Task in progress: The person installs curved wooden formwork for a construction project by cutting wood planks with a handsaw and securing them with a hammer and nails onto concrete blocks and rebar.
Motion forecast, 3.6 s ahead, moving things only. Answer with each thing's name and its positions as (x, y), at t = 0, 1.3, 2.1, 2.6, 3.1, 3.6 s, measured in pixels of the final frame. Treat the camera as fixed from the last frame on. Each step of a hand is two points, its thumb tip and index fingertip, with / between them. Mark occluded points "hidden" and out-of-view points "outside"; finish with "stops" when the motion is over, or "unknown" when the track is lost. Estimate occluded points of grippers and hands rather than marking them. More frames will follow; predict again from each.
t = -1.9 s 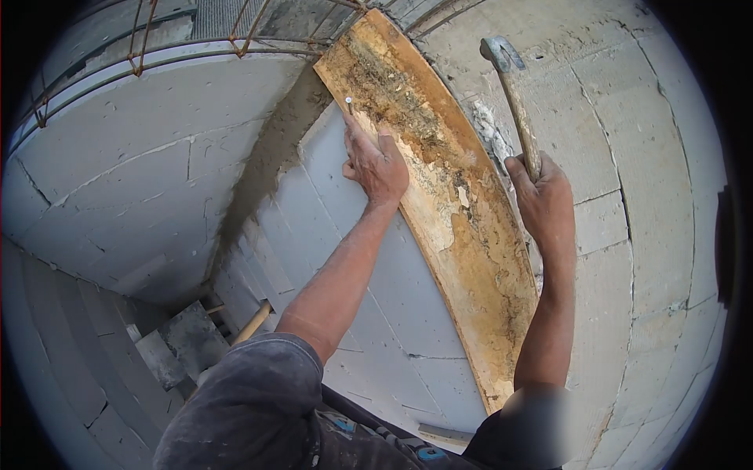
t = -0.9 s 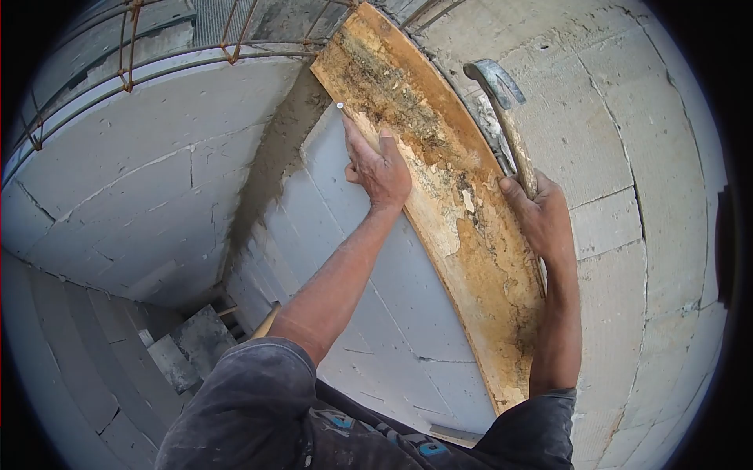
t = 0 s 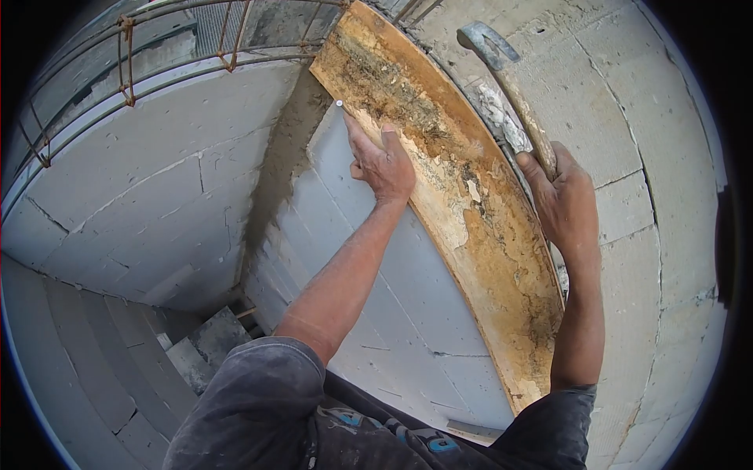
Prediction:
claw hammer with wooden handle: (518, 100) (411, 110) (365, 122) (413, 89) (378, 139) (382, 130)
left hand: (386, 126)/(344, 117) (393, 134)/(350, 122) (391, 128)/(364, 126) (389, 128)/(345, 124) stops
right hand: (515, 159)/(532, 163) (383, 176)/(406, 171) (380, 190)/(407, 182) (390, 179)/(411, 172) (379, 193)/(402, 188) (388, 182)/(416, 187)

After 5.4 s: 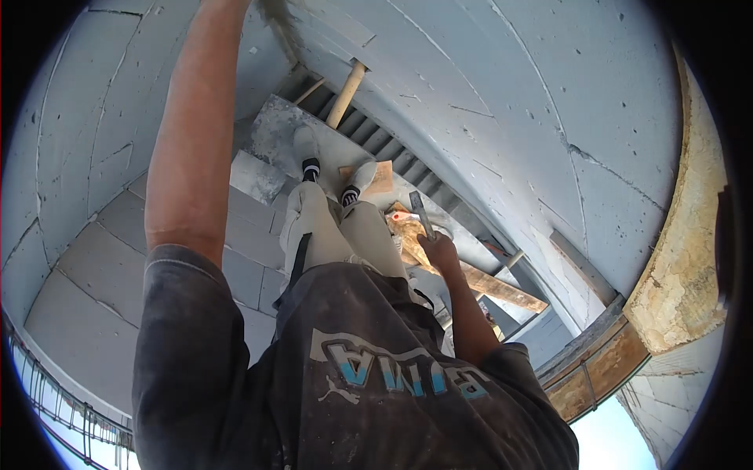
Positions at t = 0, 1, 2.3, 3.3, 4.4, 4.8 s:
claw hammer with wooden handle: hidden (434, 261) (394, 208) stops
coil of dark tie wire: hidden (445, 230) (445, 230) (454, 231) (469, 260) (469, 260)
thin strand of tie wire: hidden hidden hidden hidden (466, 253) (497, 265)

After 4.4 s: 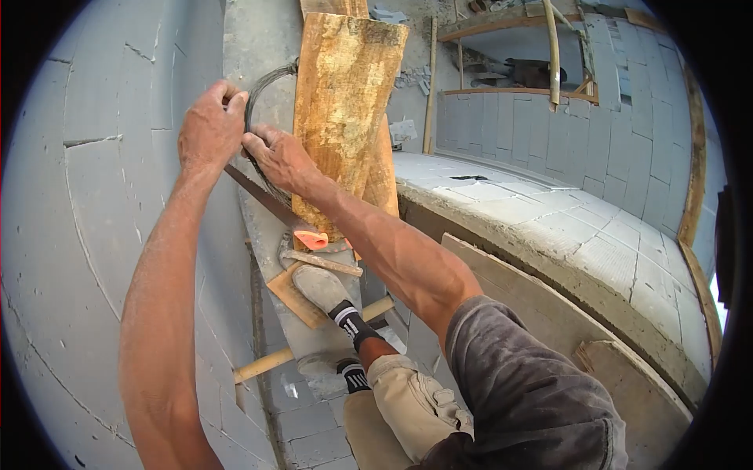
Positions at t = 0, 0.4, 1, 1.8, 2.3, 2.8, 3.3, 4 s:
claw hammer with wooden handle: (318, 261) (318, 261) (298, 260) (304, 352) outside outside outside outside
coil of dark tie wire: (253, 117) (254, 94) (199, 281) stops
thin strand of tie wire: (249, 94) (148, 29) (235, 438) outside outside hidden hidden hidden
left hand: (239, 92)/(231, 98) (59, 82)/(77, 74) outside/(245, 469) outside outside (356, 465)/(360, 454) (376, 448)/(367, 439) (340, 437)/(331, 423)
right hand: (249, 138)/(249, 140) (247, 128)/(248, 130) (307, 261)/(315, 253) (323, 381)/(330, 359) outside outside outside outside

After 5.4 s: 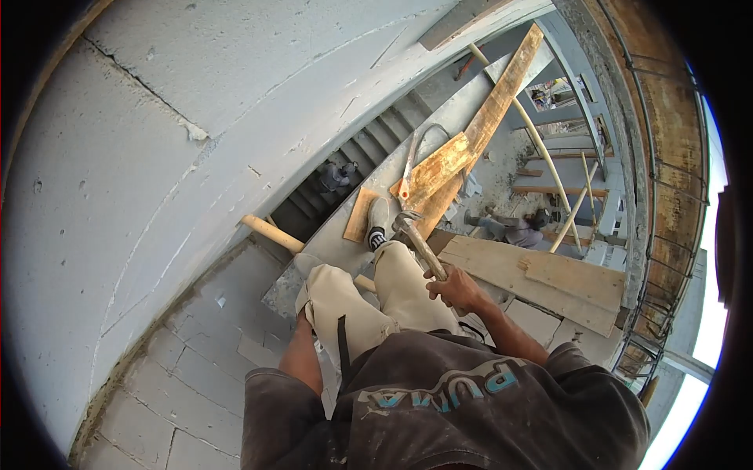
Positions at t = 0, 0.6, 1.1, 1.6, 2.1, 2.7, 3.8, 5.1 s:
claw hammer with wooden handle: (422, 248) (424, 263) (419, 233) (401, 184) (353, 207) (311, 257) hidden hidden
left hand: (326, 283)/(321, 276) (326, 290)/(319, 282) (330, 318)/(321, 309) (359, 311)/(356, 307) (341, 372)/(336, 372) unknown
right hand: (430, 287)/(430, 279) (433, 302)/(432, 294) (437, 271)/(436, 262) (435, 211)/(436, 205) (399, 222)/(395, 215) (409, 328)/(390, 304) unknown

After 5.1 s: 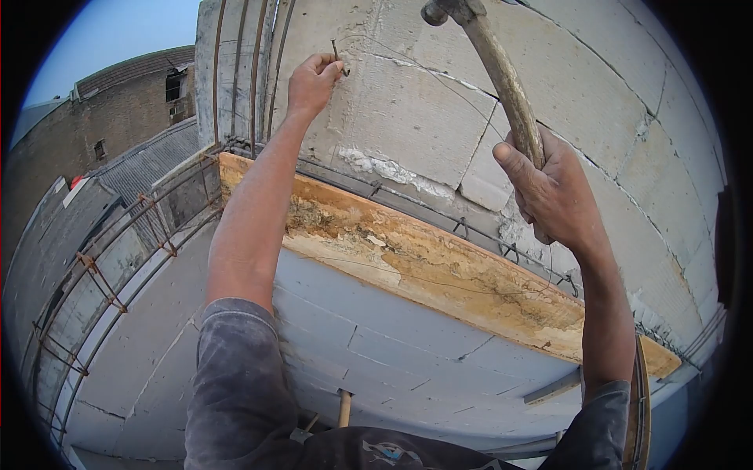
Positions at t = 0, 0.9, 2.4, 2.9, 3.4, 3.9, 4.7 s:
claw hammer with wooden handle: (501, 76) (380, 32) (389, 50) (409, 44) (424, 25) (446, 34) (387, 79)
thin strand of tie wire: (471, 103) (464, 152) (459, 160) (486, 168) (477, 163) (472, 157) (449, 202)
long dark nail: (338, 55) (342, 50) (351, 64) stops
left hand: (339, 64)/(337, 62) (342, 63)/(339, 61) (337, 81)/(333, 72) (328, 121)/(326, 118) (313, 143)/(315, 141) (284, 165)/(290, 163) (275, 182)/(285, 178)
right hand: (493, 149)/(508, 159) (379, 67)/(404, 84) (380, 74)/(405, 94) (397, 66)/(410, 93) (393, 41)/(412, 64) (411, 24)/(424, 51) (377, 98)/(397, 121)

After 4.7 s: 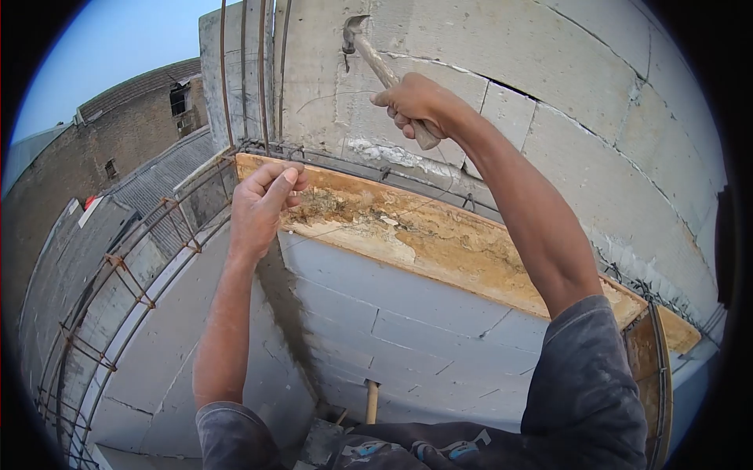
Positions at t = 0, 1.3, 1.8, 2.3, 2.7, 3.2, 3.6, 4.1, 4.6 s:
claw hammer with wooden handle: (381, 70) (409, 74) (469, 66) (423, 70) (392, 90) (396, 84) (392, 84) (387, 98) (396, 91)
thin strand of tie wire: (451, 176) (464, 201) (462, 154) (437, 146) (387, 126) (386, 119) (384, 120) (380, 131) (387, 125)
left hand: (291, 169)/(299, 166) (325, 102)/(324, 81) (342, 71)/(339, 69) (339, 70)/(333, 69) (347, 71)/(344, 70) (345, 54)/(339, 52) (340, 55)/(335, 54) (342, 73)/(342, 72) (349, 51)/(340, 49)
right hand: (375, 89)/(395, 107) (402, 116)/(426, 129) (452, 96)/(461, 104) (416, 110)/(420, 102) (394, 133)/(395, 122) (394, 132)/(394, 122) (392, 134)/(392, 125) (391, 144)/(389, 134) (398, 140)/(395, 129)

